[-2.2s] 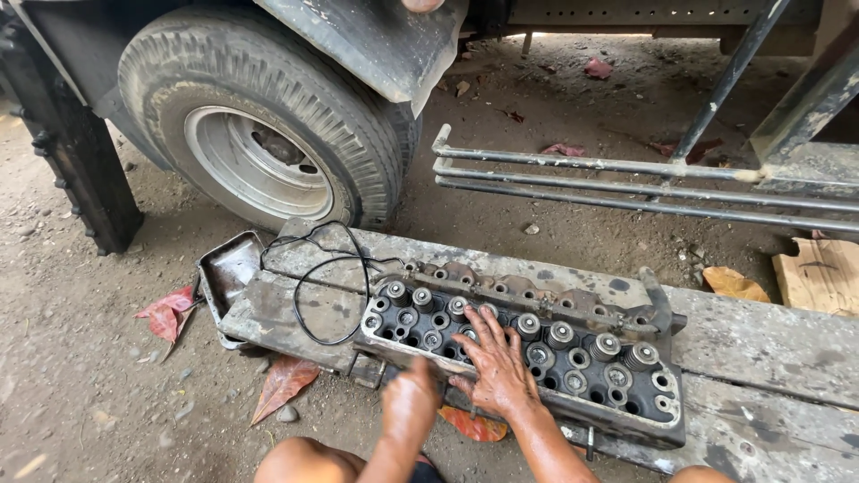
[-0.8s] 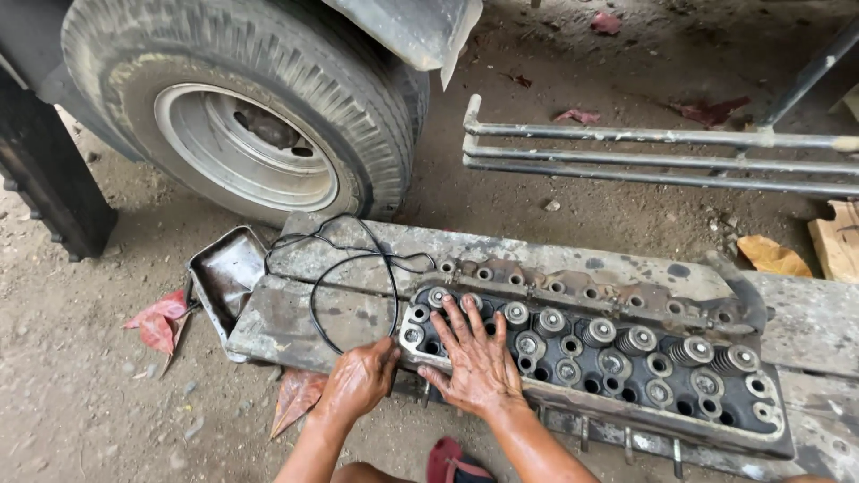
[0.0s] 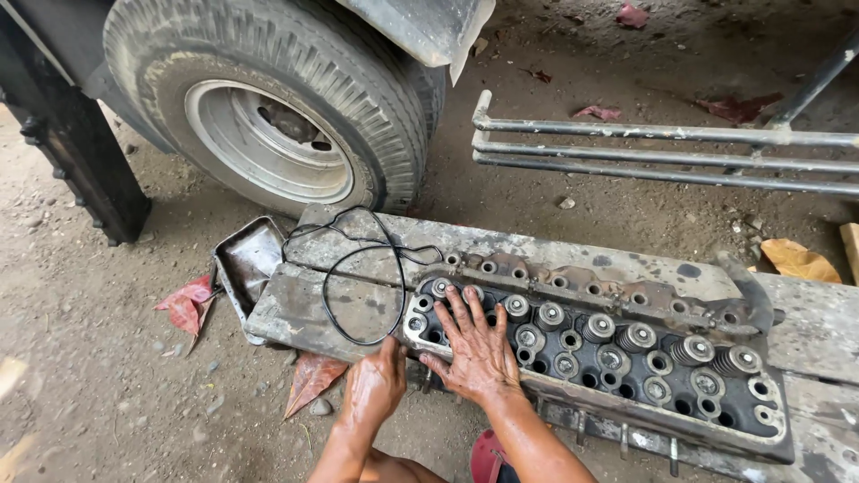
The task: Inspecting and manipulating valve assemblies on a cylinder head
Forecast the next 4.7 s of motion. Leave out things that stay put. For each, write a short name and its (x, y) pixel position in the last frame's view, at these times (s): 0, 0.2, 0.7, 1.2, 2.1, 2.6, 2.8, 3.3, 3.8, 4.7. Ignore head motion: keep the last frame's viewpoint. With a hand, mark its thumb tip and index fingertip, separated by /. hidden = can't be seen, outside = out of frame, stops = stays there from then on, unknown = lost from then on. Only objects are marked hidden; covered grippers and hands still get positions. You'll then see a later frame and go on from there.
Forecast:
left hand: (400, 351)/(392, 357) (393, 340)/(386, 352) (391, 344)/(385, 348) (396, 350)/(389, 353) (404, 356)/(399, 369) (404, 359)/(395, 365) (401, 355)/(392, 362) (404, 353)/(400, 363) (419, 365)/(414, 367) (392, 352)/(385, 358)

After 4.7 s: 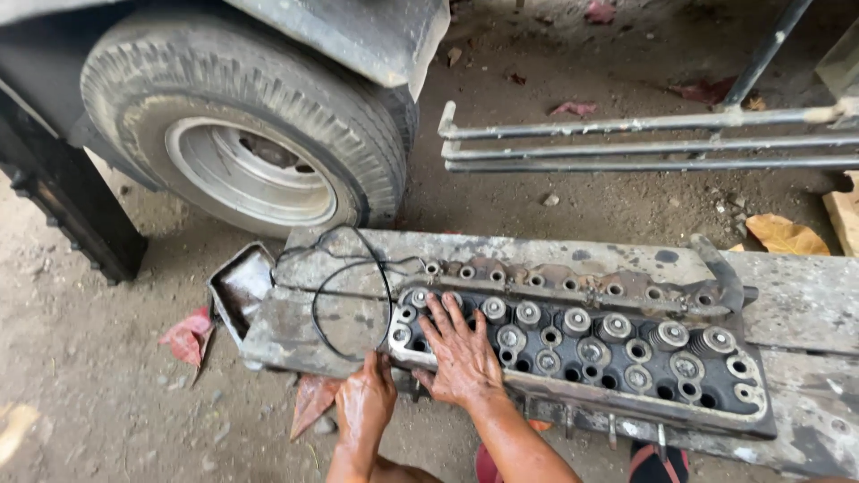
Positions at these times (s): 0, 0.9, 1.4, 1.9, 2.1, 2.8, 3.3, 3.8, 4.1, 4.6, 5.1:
small dark piece of sandpaper: (383, 357) (380, 351) (390, 358) (399, 365) (385, 362) hidden hidden hidden hidden hidden (396, 315)
left hand: (382, 361)/(376, 367) (379, 353)/(370, 363) (390, 371)/(383, 373) (398, 371)/(391, 373) (389, 365)/(392, 366) (428, 381)/(421, 368) (438, 374)/(434, 372) (413, 372)/(412, 361) (393, 371)/(384, 363) (371, 355)/(366, 358) (393, 319)/(391, 320)
right hand: (421, 372)/(427, 317) (419, 371)/(426, 316) (422, 374)/(428, 315) (421, 373)/(425, 317) (421, 363)/(425, 335) (474, 362)/(471, 304) (484, 357)/(470, 312) (490, 343)/(479, 327) (497, 338)/(485, 330) (521, 334)/(505, 302) (430, 369)/(455, 297)

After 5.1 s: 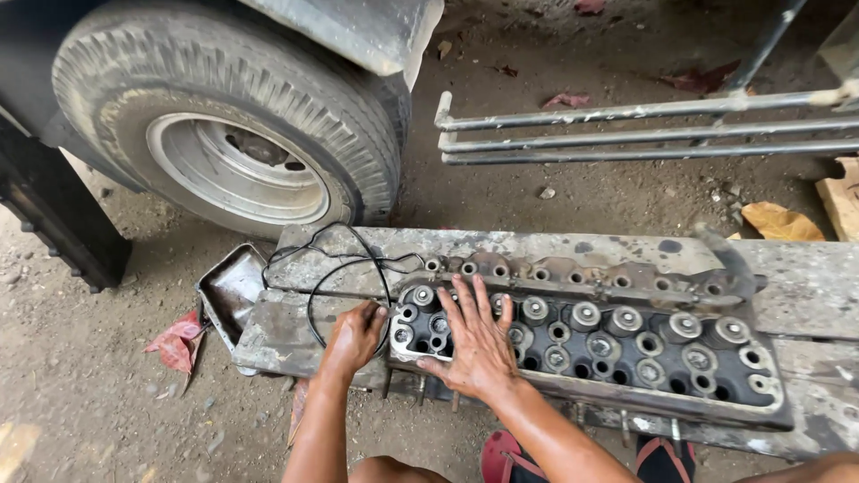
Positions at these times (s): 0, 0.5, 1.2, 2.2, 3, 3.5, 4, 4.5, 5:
small dark piece of sandpaper: (384, 310) (392, 334) (385, 324) (396, 319) (406, 325) (400, 331) (394, 337) (398, 336) (398, 327)
left hand: (381, 314)/(380, 315) (390, 338)/(381, 343) (386, 321)/(382, 319) (384, 328)/(391, 328) (384, 328)/(396, 327) (380, 334)/(388, 326) (389, 346)/(386, 343) (390, 343)/(389, 340) (397, 331)/(398, 329)
right hand: (420, 364)/(445, 289) (412, 365)/(434, 277) stops

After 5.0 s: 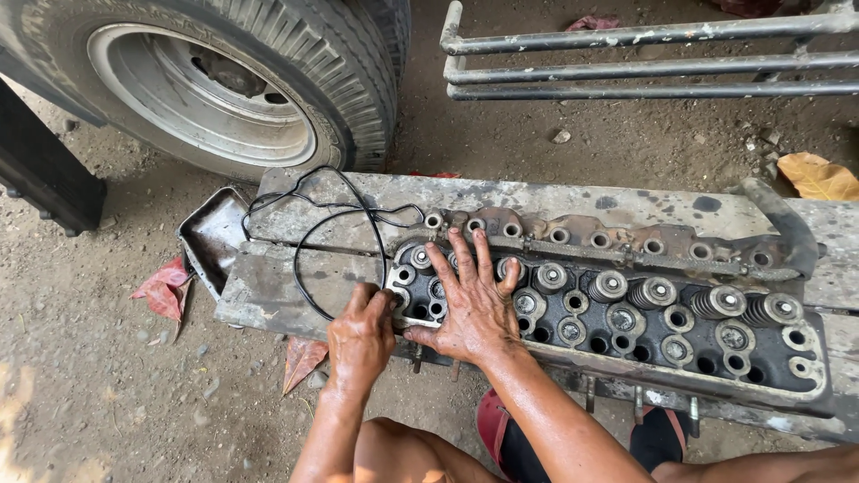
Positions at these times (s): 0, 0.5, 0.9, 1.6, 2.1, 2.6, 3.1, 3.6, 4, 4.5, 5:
small dark piece of sandpaper: (391, 298) (399, 288) (403, 286) (378, 290) (399, 298) (380, 282) (386, 294) (373, 289) (392, 292) (388, 278) (399, 276)
left hand: (390, 303)/(391, 300) (384, 287)/(393, 291) (381, 290)/(387, 298) (369, 295)/(370, 296) (386, 306)/(390, 306) (379, 287)/(373, 286) (379, 300)/(377, 303) (371, 288)/(370, 292) (389, 291)/(391, 291) (387, 283)/(391, 281) (399, 286)/(405, 281)

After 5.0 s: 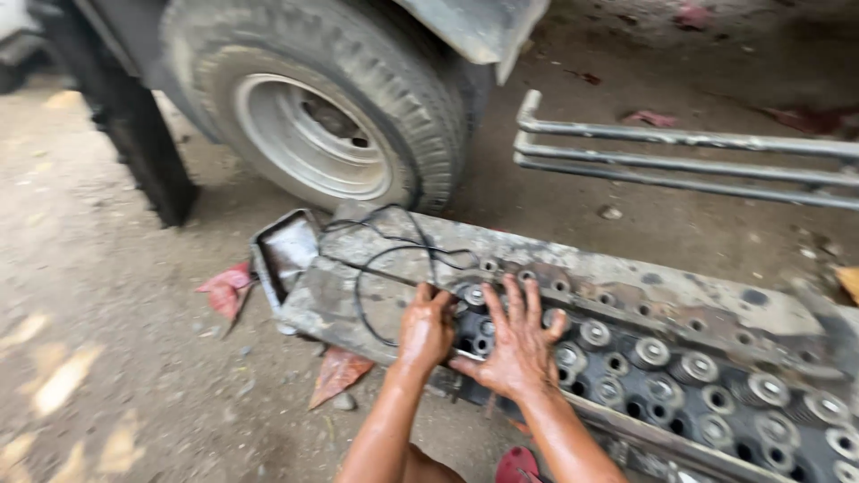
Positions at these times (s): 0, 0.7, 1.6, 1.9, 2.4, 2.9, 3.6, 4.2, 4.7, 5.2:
small dark piece of sandpaper: (448, 303) (463, 303) (440, 313) (439, 323) (435, 320) (440, 305) (436, 310) (427, 325) (420, 337) (422, 339)
left hand: (446, 312)/(452, 309) (445, 320)/(462, 306) (425, 321)/(434, 306) (436, 323)/(433, 325) (434, 315)/(429, 318) (440, 303)/(435, 307) (438, 307)/(432, 313) (404, 299)/(408, 310) (436, 336)/(418, 343) (425, 350)/(419, 350)
right hand: (453, 364)/(484, 288) (460, 365)/(493, 290) (446, 368)/(480, 290) (443, 365)/(478, 287) (447, 360)/(480, 284) (445, 357)/(479, 280) (445, 357)/(477, 281) (459, 348)/(481, 283) (506, 370)/(507, 310) (511, 387)/(519, 328)

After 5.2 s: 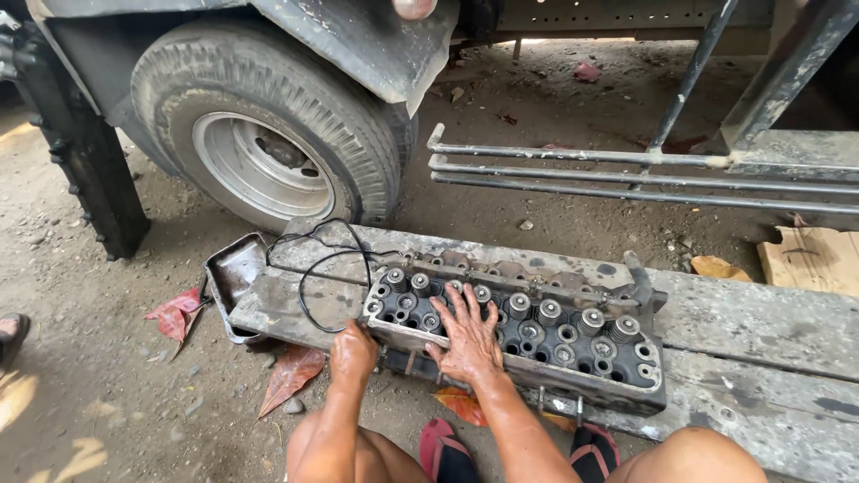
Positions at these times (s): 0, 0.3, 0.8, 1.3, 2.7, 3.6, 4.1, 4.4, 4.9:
small dark piece of sandpaper: (362, 325) (362, 328) (402, 340) (450, 357) (526, 390) (575, 399) (594, 402) (538, 383) (544, 388)
left hand: (365, 333)/(361, 336) (364, 331)/(360, 337) (404, 347)/(398, 347) (450, 362)/(442, 360) (534, 396)/(524, 402) (579, 406)/(570, 411) (586, 395)/(602, 414) (547, 396)/(535, 401) (555, 402)/(545, 408)
right hand: (431, 349)/(436, 302) (431, 351)/(435, 306) (437, 356)/(436, 307) (483, 378)/(479, 306) (547, 402)/(544, 321) (600, 419)/(593, 332) (601, 420)/(596, 330) stops

